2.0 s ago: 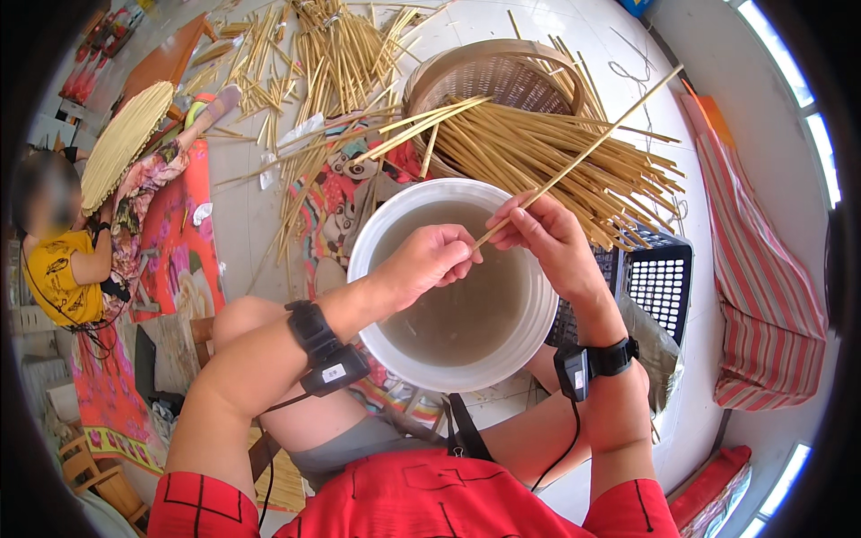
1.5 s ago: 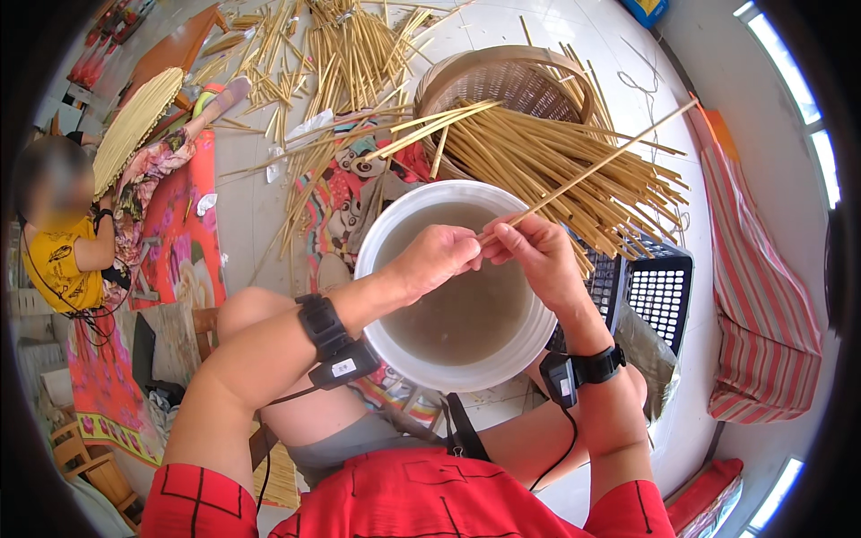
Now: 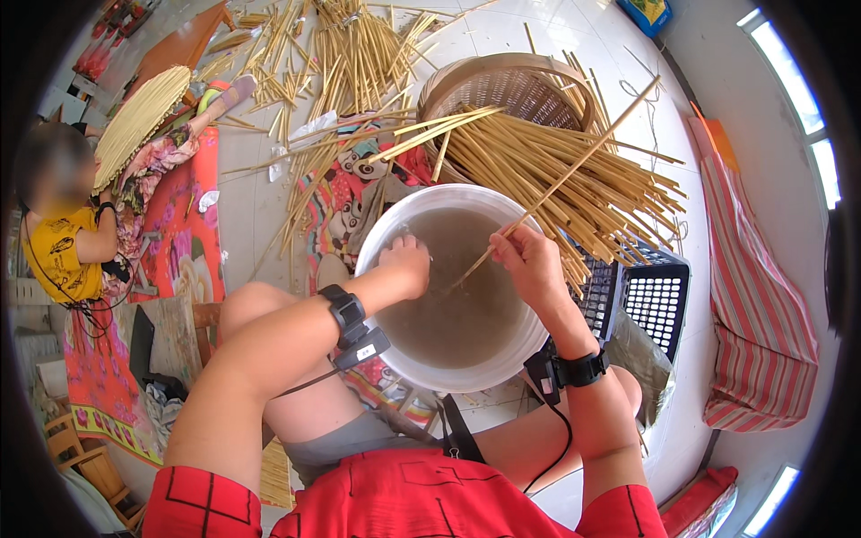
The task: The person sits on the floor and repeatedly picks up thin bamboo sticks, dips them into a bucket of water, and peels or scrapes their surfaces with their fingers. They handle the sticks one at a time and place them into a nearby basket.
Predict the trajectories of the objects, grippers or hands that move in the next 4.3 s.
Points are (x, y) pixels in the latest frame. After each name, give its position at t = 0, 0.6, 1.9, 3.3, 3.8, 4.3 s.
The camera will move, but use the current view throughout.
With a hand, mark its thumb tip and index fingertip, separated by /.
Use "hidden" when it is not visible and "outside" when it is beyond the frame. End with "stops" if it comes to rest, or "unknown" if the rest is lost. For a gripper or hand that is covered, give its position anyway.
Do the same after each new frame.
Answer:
thin bamboo stick: (552, 190) (531, 209) (541, 211) (551, 195) (554, 194) (544, 191)
left hand: (422, 271)/(418, 255) (497, 246)/(497, 263) (489, 268)/(497, 281) (478, 245)/(481, 268) (474, 240)/(479, 264) (420, 287)/(424, 263)
right hand: (496, 239)/(497, 240) (502, 227)/(491, 242) (550, 193)/(536, 209) (511, 213)/(503, 225) (507, 216)/(499, 226) (503, 231)/(504, 238)

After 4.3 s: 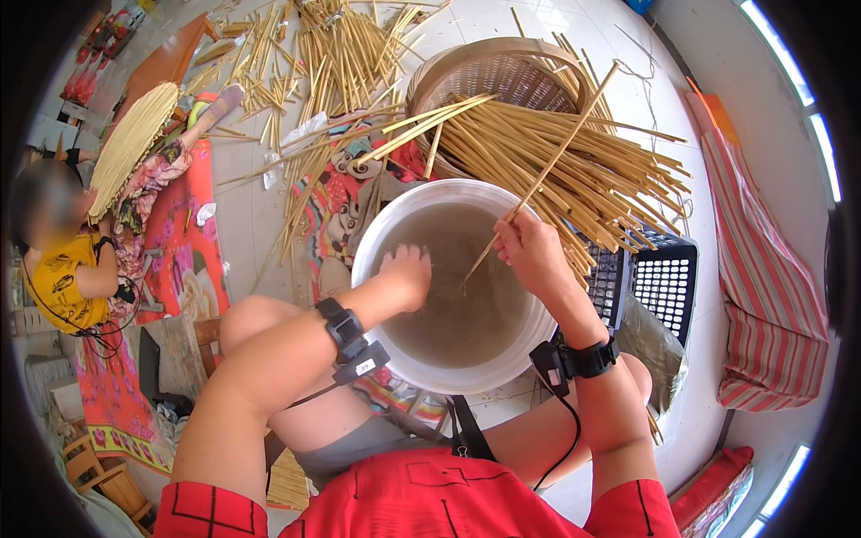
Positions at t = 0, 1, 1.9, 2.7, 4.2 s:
thin bamboo stick: (541, 180) (573, 192) (526, 196) stops
left hand: (421, 286)/(424, 262) (489, 270)/(483, 291) (464, 263)/(473, 278) (466, 259)/(481, 279) (466, 255)/(483, 273)
right hand: (501, 224)/(502, 231) (580, 171)/(563, 191) (526, 182)/(512, 207) (526, 189)/(514, 212) (507, 199)/(499, 220)

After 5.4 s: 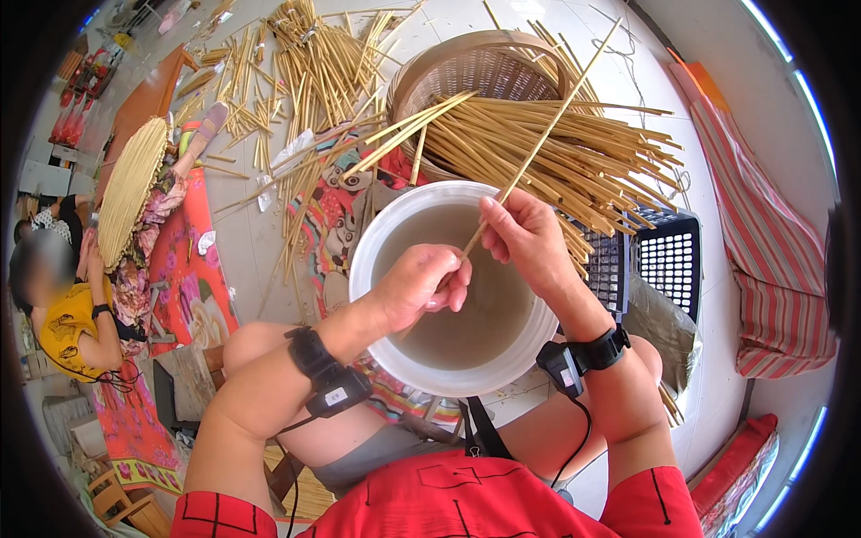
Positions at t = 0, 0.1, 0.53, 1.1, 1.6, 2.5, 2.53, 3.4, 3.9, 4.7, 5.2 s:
thin bamboo stick: (511, 190) (512, 190) (515, 180) (518, 185) (524, 188) (496, 198) (497, 198) (411, 165) (388, 171) (567, 179) (468, 212)
left hand: (455, 262)/(470, 278) (457, 265)/(477, 276) (451, 263)/(472, 276) (454, 259)/(474, 270) (440, 277)/(443, 258) (469, 260)/(469, 266) (470, 261)/(468, 267) (426, 202)/(430, 199) (356, 161)/(369, 159) (438, 318)/(432, 312) (427, 273)/(427, 258)
right hand: (487, 199)/(486, 221) (489, 196)/(490, 219) (486, 198)/(483, 219) (488, 199)/(484, 213) (505, 198)/(502, 205) (487, 202)/(485, 209) (494, 193)/(490, 200) (477, 251)/(482, 246) (449, 222)/(438, 206) (636, 142)/(626, 143) (472, 230)/(475, 228)

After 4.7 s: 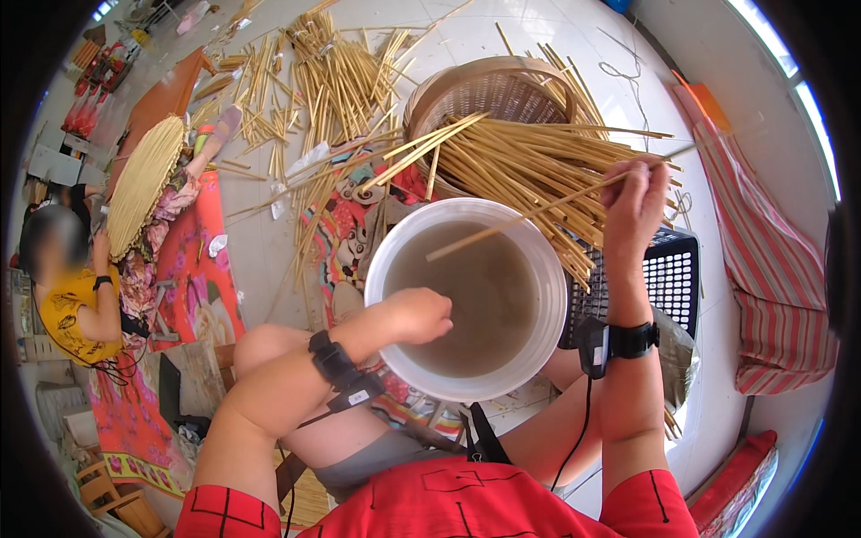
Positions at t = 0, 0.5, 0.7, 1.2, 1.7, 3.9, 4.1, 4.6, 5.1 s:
thin bamboo stick: (572, 198) (479, 227) (507, 204) (525, 209) (523, 201) (534, 197) stops
left hand: (447, 327)/(440, 322) (438, 284)/(438, 270) (451, 271)/(458, 260) (471, 267)/(488, 269) (469, 252)/(474, 271) (468, 251)/(481, 254) (469, 250)/(479, 256) (471, 249)/(479, 253) (473, 255)/(485, 259)
right hand: (635, 164)/(626, 165) (482, 245)/(485, 243) (505, 202)/(503, 208) (547, 175)/(536, 188) (534, 185)/(519, 197) (542, 184)/(527, 194) (541, 186)/(525, 195) (536, 188)/(524, 195) (544, 185)/(528, 189)

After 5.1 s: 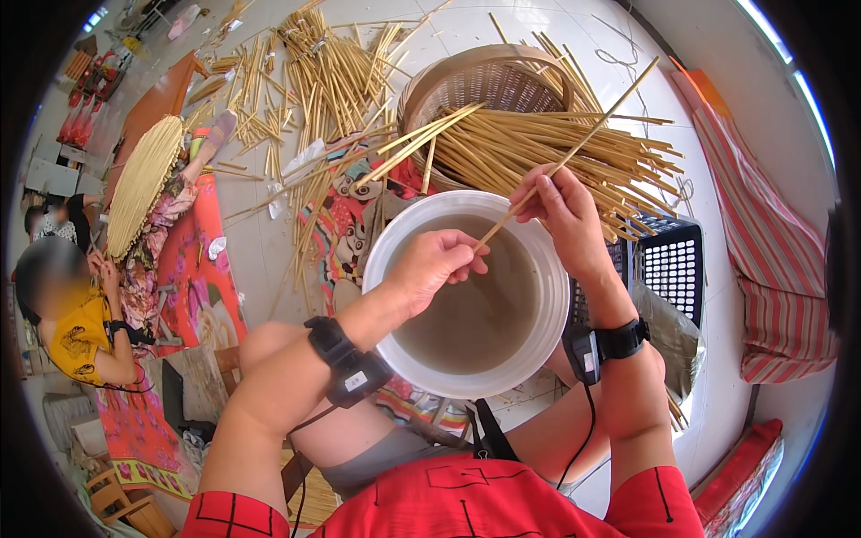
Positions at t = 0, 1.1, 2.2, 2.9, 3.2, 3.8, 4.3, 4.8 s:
thin bamboo stick: (534, 190) (532, 188) (528, 194) (529, 184) (490, 231) (495, 200) (516, 195) (520, 200)
left hand: (472, 250)/(484, 254) (470, 245)/(487, 250) (473, 248)/(487, 259) (459, 271)/(458, 254) (449, 286)/(447, 268) (476, 240)/(492, 250) (481, 266)/(482, 283) (477, 256)/(491, 252)
right hand: (542, 176)/(526, 181) (531, 181)/(518, 187) (529, 182)/(520, 186) (504, 213)/(503, 218) (488, 261)/(491, 258) (483, 225)/(480, 231) (512, 190)/(513, 209) (524, 180)/(519, 198)

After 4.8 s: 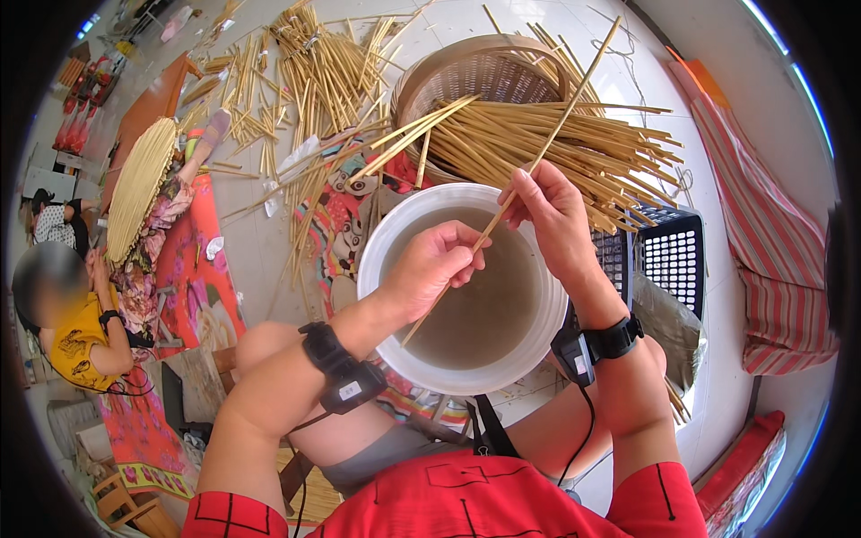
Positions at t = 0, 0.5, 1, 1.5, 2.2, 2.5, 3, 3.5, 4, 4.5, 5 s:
left hand: (472, 249)/(487, 244) (466, 240)/(470, 250) (466, 247)/(485, 250) (462, 244)/(480, 248) (471, 254)/(499, 252) (467, 250)/(487, 260) (474, 257)/(501, 250) (474, 255)/(500, 254) (472, 256)/(497, 256) (471, 262)/(496, 261) (445, 278)/(449, 260)
right hand: (519, 171)/(513, 189) (503, 183)/(497, 195) (506, 180)/(501, 191) (494, 193)/(489, 201) (504, 181)/(501, 195) (496, 188)/(497, 201) (502, 184)/(500, 197) (499, 189)/(499, 202) (498, 191)/(496, 203) (496, 191)/(497, 205) (494, 221)/(500, 226)

